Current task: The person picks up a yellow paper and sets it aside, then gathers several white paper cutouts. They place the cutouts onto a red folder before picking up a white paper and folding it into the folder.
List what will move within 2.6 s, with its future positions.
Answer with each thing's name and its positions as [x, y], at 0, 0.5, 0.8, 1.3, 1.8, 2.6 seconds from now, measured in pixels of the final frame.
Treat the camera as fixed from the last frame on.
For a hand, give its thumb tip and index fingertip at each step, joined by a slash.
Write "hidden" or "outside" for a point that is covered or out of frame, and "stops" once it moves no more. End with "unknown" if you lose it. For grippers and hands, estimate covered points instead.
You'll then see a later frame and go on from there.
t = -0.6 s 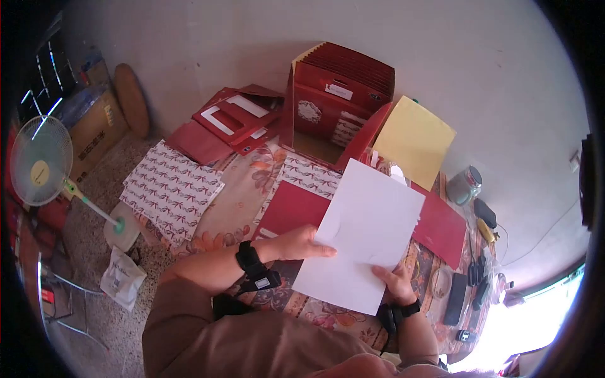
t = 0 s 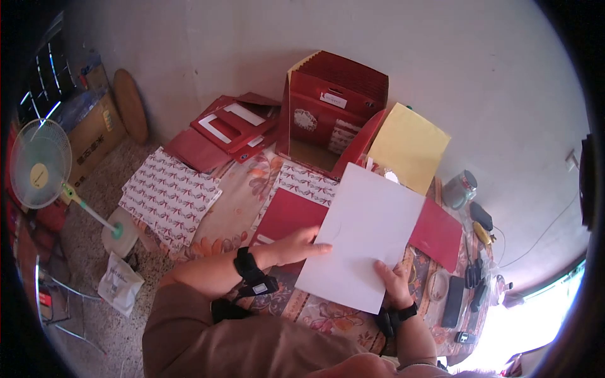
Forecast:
white paper folder with red outer side: [362, 237] [399, 280] [383, 258] [375, 237] [363, 239] [362, 220]
left hand: [330, 248]/[338, 237] [321, 225]/[329, 224] [321, 226]/[330, 225] [327, 239]/[337, 228] [331, 265]/[346, 243] [328, 239]/[332, 231]
right hand: [376, 263]/[372, 256] [401, 278]/[394, 267] [395, 274]/[389, 259] [388, 261]/[385, 252] [377, 266]/[376, 254] [395, 265]/[362, 262]

